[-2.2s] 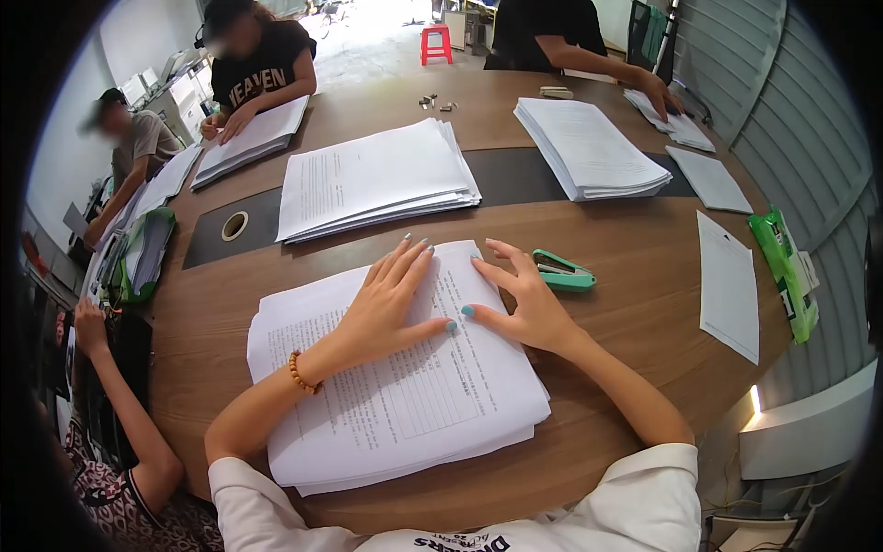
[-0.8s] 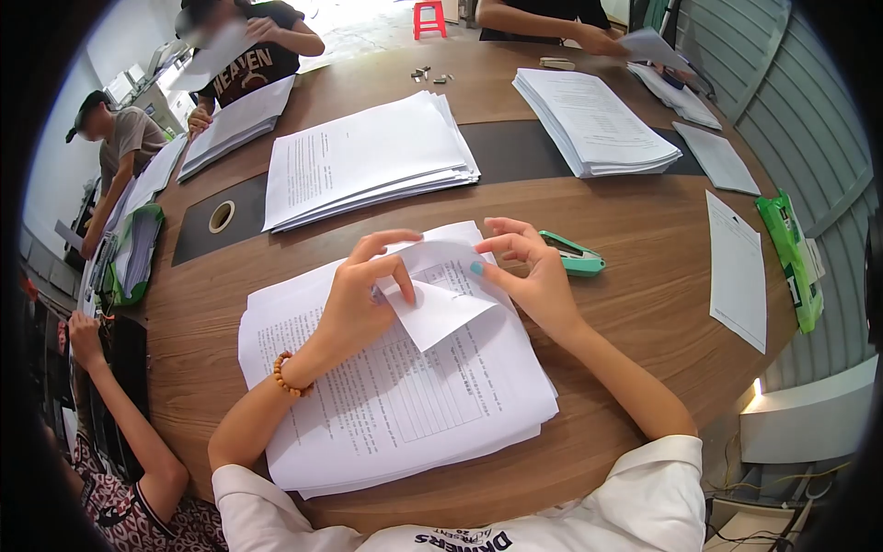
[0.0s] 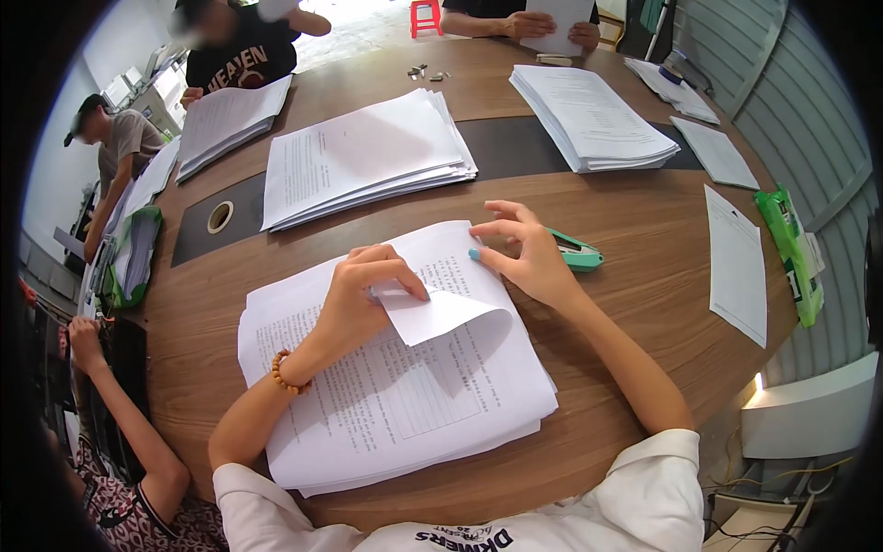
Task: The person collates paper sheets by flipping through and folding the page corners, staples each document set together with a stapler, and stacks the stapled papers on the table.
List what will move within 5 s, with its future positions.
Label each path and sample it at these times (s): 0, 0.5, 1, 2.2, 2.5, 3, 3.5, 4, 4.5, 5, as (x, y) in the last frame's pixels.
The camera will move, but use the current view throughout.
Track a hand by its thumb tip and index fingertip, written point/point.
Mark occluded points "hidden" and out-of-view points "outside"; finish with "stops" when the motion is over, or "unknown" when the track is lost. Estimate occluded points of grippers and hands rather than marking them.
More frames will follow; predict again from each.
left hand: (416, 310)/(416, 298) (414, 294)/(420, 284) (409, 304)/(396, 280) (406, 315)/(396, 298) (418, 309)/(403, 277) (413, 311)/(405, 289) (423, 313)/(408, 286) (416, 316)/(399, 304) (411, 314)/(405, 302) (416, 308)/(403, 298)
right hand: (479, 257)/(475, 233) (464, 268)/(462, 253) (483, 242)/(474, 222) (469, 224)/(445, 227) (479, 236)/(469, 221) (483, 235)/(482, 231) (454, 262)/(459, 255) (476, 217)/(459, 217) (480, 233)/(479, 226) (460, 225)/(460, 232)

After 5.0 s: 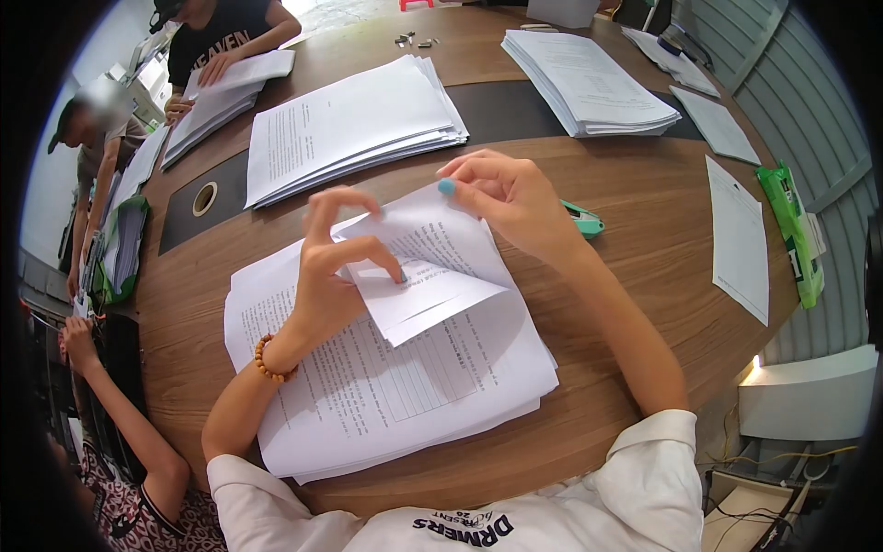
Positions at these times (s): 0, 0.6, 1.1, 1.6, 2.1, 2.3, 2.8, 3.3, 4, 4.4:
set of printed white sheets: (403, 342) (404, 339) (323, 175) (280, 168) (308, 158) (324, 151) (327, 162) (328, 166) (327, 191) (332, 216)
left hand: (405, 281)/(390, 269) (375, 251)/(339, 184) (192, 262)/(193, 223) (199, 295)/(186, 246) (211, 288)/(206, 243) (217, 265)/(211, 227) (216, 258)/(203, 224) (210, 248)/(208, 227) (171, 270)/(168, 248) (197, 298)/(178, 264)
right hand: (450, 189)/(450, 198) (435, 276)/(422, 248) (491, 127)/(491, 119) (494, 148)/(498, 120) (460, 191)/(461, 157) (444, 203)/(441, 173) (441, 202)/(441, 176) (441, 200)/(443, 176) (449, 202)/(443, 178) (463, 184)/(461, 152)

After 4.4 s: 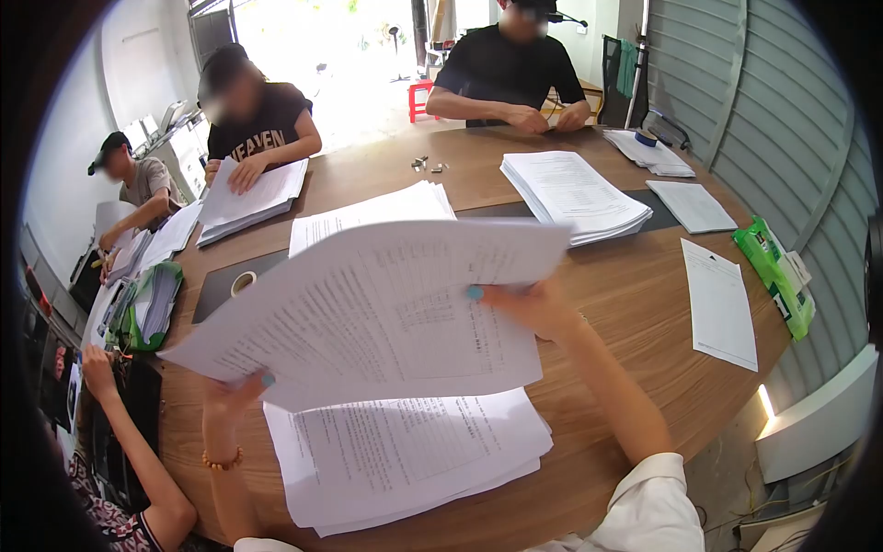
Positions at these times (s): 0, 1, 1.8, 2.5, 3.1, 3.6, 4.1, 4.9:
green stapler: (568, 320) (568, 320) (568, 320) (568, 320) (503, 298) (485, 306) (485, 309) (544, 306)
set of printed white sheets: (379, 315) (371, 355) (409, 405) (418, 419) (428, 422) (431, 421) (429, 422) (422, 396)
left hand: (255, 362)/(242, 332) (247, 365)/(250, 333) (427, 302)/(430, 287) (430, 318)/(438, 292) (431, 319)/(440, 306) (432, 320)/(443, 305) (447, 336)/(444, 311) (404, 285)/(411, 271)
right hand: (473, 295)/(471, 272) (458, 324)/(449, 306) (467, 313)/(465, 288) (467, 317)/(467, 289) (501, 322)/(494, 288) (482, 328)/(474, 298) (478, 330)/(478, 308) (527, 305)/(531, 271)

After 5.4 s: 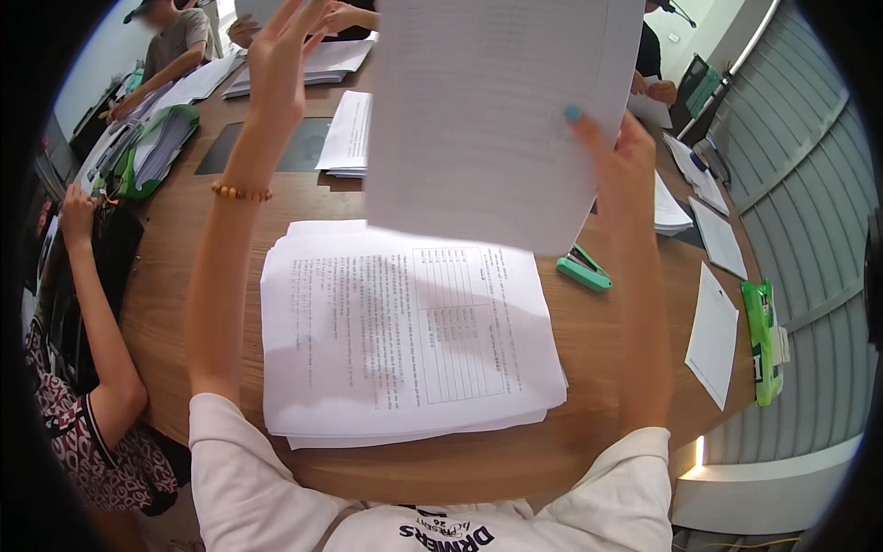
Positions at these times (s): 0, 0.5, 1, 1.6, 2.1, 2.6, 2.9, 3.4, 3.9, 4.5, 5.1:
set of printed white sheets: (494, 110) (518, 76) (397, 69) (422, 136) stops
left hand: outside (252, 170)/(257, 158) (261, 171)/(268, 161) (262, 169)/(269, 161) (485, 269)/(491, 233) (482, 274)/(495, 232) (485, 278)/(491, 230) (492, 278)/(493, 232) (492, 275)/(502, 223) (473, 259)/(472, 254) (470, 276)/(461, 257)
right hand: (568, 117)/(565, 103) (551, 65)/(547, 56) (454, 81)/(420, 62) (451, 147)/(438, 121) (533, 284)/(545, 264) (527, 276)/(528, 246) (522, 274)/(526, 245) (516, 261)/(522, 248) (526, 249)/(522, 232) (526, 249)/(520, 240) (532, 252)/(534, 234)

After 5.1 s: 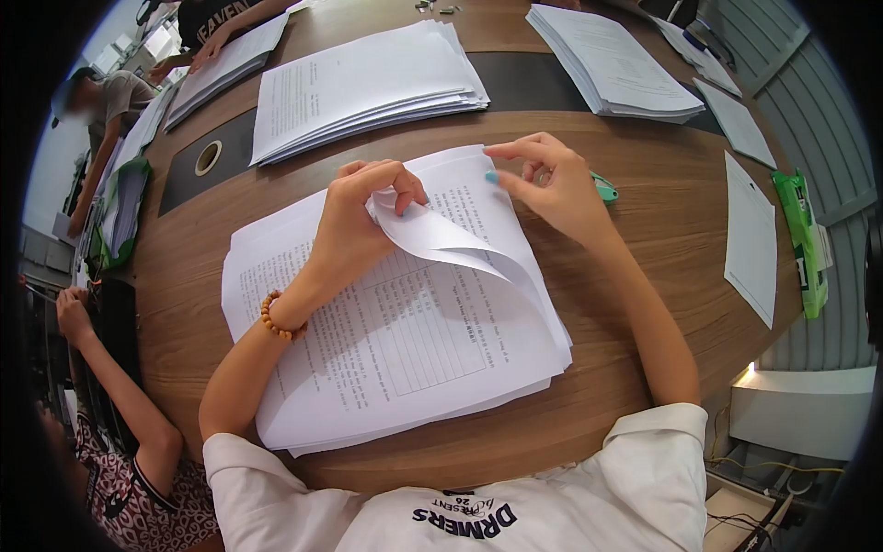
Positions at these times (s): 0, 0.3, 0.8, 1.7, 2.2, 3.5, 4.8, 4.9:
left hand: (419, 232)/(392, 217) (422, 233)/(386, 213) (422, 233)/(386, 213) (424, 236)/(389, 215) (416, 220)/(407, 206) (401, 226)/(393, 217) (408, 224)/(396, 213) (416, 230)/(400, 215)
right hand: (492, 180)/(495, 155) (473, 219)/(487, 169) (478, 198)/(482, 170) (483, 179)/(486, 168) (481, 187)/(473, 178) (477, 196)/(482, 181) (480, 191)/(469, 189) (485, 185)/(471, 190)

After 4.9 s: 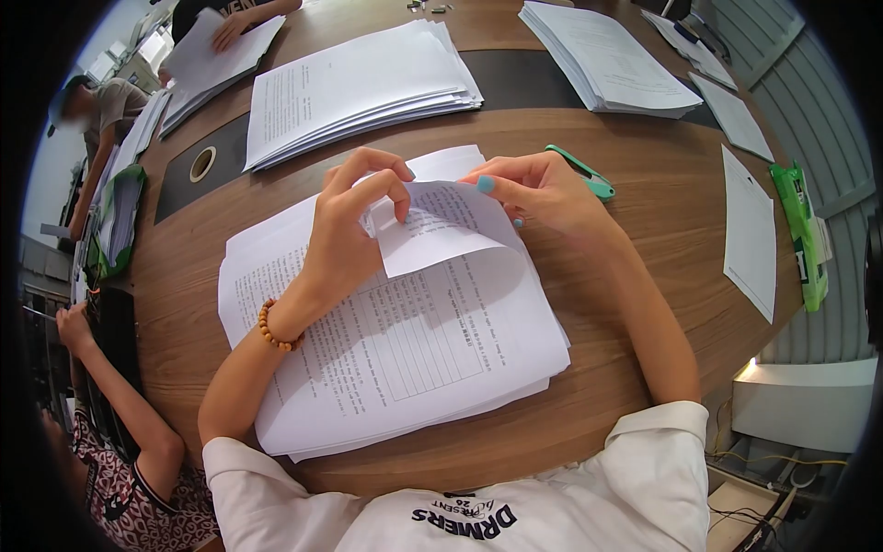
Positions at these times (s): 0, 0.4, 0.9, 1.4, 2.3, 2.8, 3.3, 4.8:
set of printed white sheets: (400, 312) (400, 313) (400, 312) (401, 313) (398, 314) (391, 318) (394, 187) (293, 170)
left hand: (410, 233)/(393, 219) (407, 231)/(393, 218) (413, 232)/(394, 219) (420, 247)/(412, 231) (428, 254)/(406, 235) (427, 239)/(404, 221) (190, 215)/(106, 168) (219, 303)/(217, 283)
right hand: (479, 186)/(464, 191) (473, 213)/(454, 193) (471, 215)/(454, 185) (509, 151)/(496, 141) (474, 163)/(476, 153) (453, 176)/(445, 98) (551, 197)/(539, 173) (466, 221)/(468, 189)

